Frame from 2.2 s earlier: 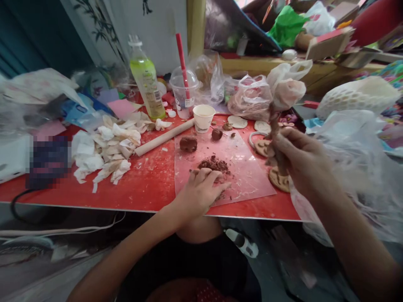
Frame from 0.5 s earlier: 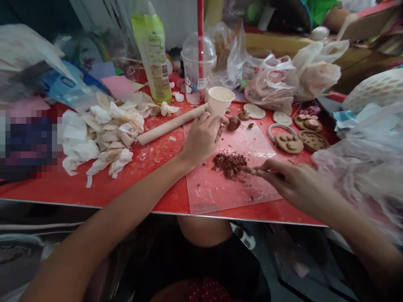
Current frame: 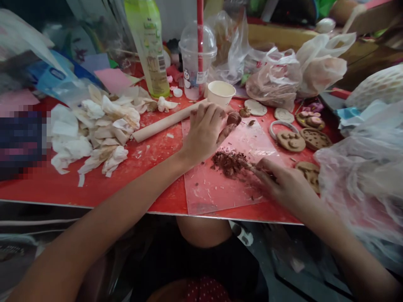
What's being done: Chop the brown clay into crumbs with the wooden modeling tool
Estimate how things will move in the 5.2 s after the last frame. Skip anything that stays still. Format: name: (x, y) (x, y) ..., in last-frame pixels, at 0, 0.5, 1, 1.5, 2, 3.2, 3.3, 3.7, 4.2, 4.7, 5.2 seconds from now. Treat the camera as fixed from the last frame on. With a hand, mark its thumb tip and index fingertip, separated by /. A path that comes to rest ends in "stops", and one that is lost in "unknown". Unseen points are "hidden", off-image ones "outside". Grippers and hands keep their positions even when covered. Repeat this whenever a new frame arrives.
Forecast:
wooden modeling tool: (257, 170) (255, 168) (267, 180) (259, 174) (256, 179) (260, 170) (266, 172) (270, 174) (272, 176) (265, 165) (268, 175)
left hand: (232, 126)/(229, 114) (225, 123)/(227, 115) (225, 123)/(227, 112) (223, 123)/(226, 113) (225, 123)/(227, 115) (221, 124)/(226, 117) (221, 124)/(227, 117) (222, 124)/(226, 118) (217, 123)/(224, 120) (217, 124)/(225, 122) (219, 123)/(224, 123)
right hand: (251, 170)/(255, 176) (253, 170)/(259, 178) (265, 181)/(268, 186) (257, 176)/(263, 182) (258, 181)/(259, 187) (254, 171)/(262, 179) (263, 173)/(269, 181) (268, 181)/(272, 183) (268, 180)/(269, 180) (255, 167)/(261, 171) (266, 177)/(270, 182)

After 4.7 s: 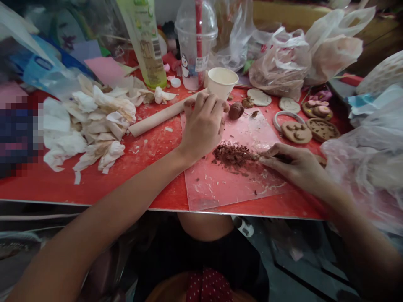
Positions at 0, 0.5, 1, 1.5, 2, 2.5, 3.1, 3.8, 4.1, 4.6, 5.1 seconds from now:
wooden modeling tool: (269, 158) (273, 169) (276, 168) (266, 162) (266, 170) (266, 168) (266, 167) (256, 169) (242, 169) (251, 171) (260, 179)
right hand: (259, 161)/(266, 164) (271, 171)/(274, 176) (272, 170)/(276, 175) (256, 163)/(264, 172) (263, 170)/(267, 177) unknown

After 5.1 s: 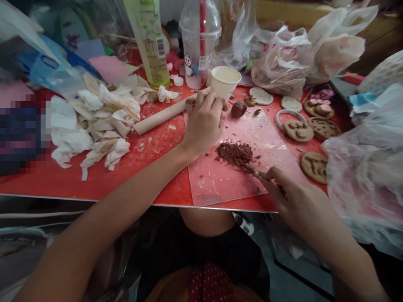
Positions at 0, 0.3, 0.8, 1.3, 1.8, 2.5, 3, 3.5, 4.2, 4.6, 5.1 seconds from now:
wooden modeling tool: (262, 176) (289, 173) (273, 157) (265, 154) (266, 161) (267, 160) (281, 168) (270, 168) (272, 168) (283, 162) (281, 172)
right hand: (260, 180)/(264, 183) (288, 177)/(296, 182) (267, 156)/(281, 166) (262, 155)/(270, 163) (268, 169)/(265, 170) (265, 163)/(273, 168) (282, 174)/(287, 177) (270, 171)/(273, 176) (271, 170)/(278, 178) (285, 167)/(294, 174) (279, 175)/(285, 180)

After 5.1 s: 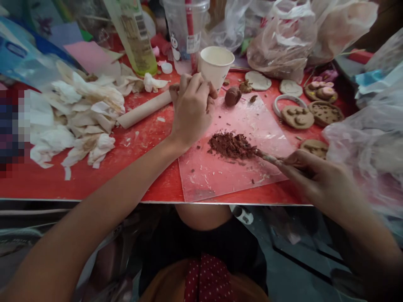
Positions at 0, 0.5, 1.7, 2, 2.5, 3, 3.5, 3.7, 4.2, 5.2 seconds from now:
wooden modeling tool: (277, 162) hidden (251, 155) (261, 164) (253, 158) (267, 169) (255, 169) (268, 175) (265, 173) (258, 169)
left hand: (205, 101)/(214, 101) (210, 100)/(219, 102) stops

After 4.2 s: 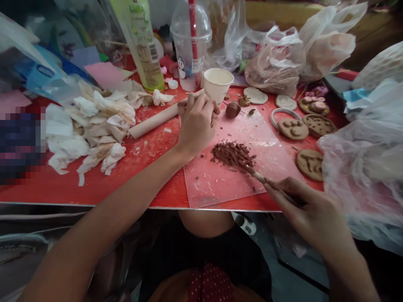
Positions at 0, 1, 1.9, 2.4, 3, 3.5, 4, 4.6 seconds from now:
wooden modeling tool: (266, 180) (259, 177) (265, 168) (277, 165) (269, 173) (270, 164) (281, 169) (273, 166)
right hand: (266, 189)/(269, 194) (262, 182)/(264, 188) (266, 173)/(269, 179) (280, 170)/(287, 179) (269, 178)/(275, 186) (266, 164)/(274, 173) (290, 173)/(286, 174) (272, 164)/(282, 177)

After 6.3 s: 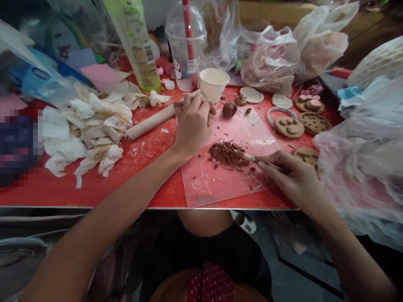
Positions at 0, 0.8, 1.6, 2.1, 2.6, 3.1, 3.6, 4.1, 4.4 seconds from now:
wooden modeling tool: (257, 160) (259, 162) (263, 170) (270, 171) (282, 174) (271, 163) (265, 164) (278, 167) (263, 163)
right hand: (258, 166)/(262, 170) (263, 170)/(267, 176) (268, 170)/(270, 180) (276, 167)/(270, 168) (294, 175)/(299, 180) (271, 154)/(272, 163) (271, 165)/(267, 166) (284, 166)/(285, 172) (262, 164)/(264, 166)

